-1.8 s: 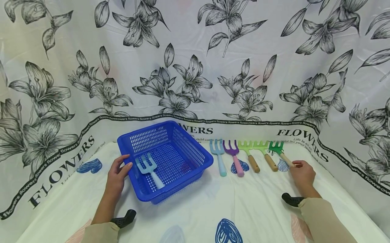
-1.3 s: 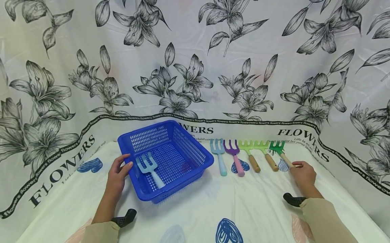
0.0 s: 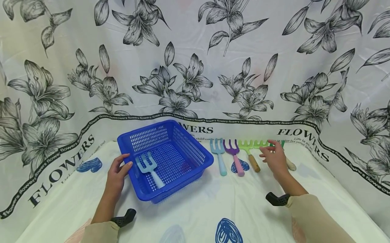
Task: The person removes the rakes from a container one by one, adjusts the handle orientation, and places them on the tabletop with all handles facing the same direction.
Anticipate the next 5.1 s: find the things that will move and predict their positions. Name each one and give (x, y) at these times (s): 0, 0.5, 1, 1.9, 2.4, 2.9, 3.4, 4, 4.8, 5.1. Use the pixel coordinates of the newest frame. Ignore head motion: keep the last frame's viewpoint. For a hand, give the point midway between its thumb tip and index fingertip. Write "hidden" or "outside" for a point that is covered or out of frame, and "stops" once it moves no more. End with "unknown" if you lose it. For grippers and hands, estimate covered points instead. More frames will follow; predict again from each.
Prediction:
right hand: (262, 143) (242, 142) (224, 145) (190, 154) (174, 157) (167, 153) (158, 157) (148, 175) (150, 178) (149, 182)

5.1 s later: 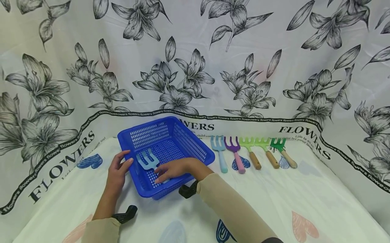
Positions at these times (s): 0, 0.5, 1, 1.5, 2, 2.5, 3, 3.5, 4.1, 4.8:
light blue plastic rake: (155, 167) (157, 166) (156, 160) (157, 158) (162, 159) (171, 156) (196, 148) (218, 141) (231, 137) (249, 141)
right hand: (150, 179) (153, 178) (154, 168) (161, 154) (168, 145) (180, 145) (206, 139) (236, 130) (252, 127) (267, 134)

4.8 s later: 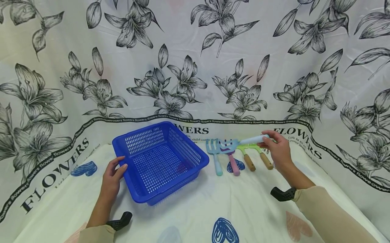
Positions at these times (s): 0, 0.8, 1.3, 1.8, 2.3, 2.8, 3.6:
light blue plastic rake: (242, 142) (259, 146) (271, 146) (280, 148) (288, 149) (296, 150) (299, 153)
right hand: (259, 135) (274, 142) (286, 145) (295, 147) (304, 148) (313, 151) (313, 165)

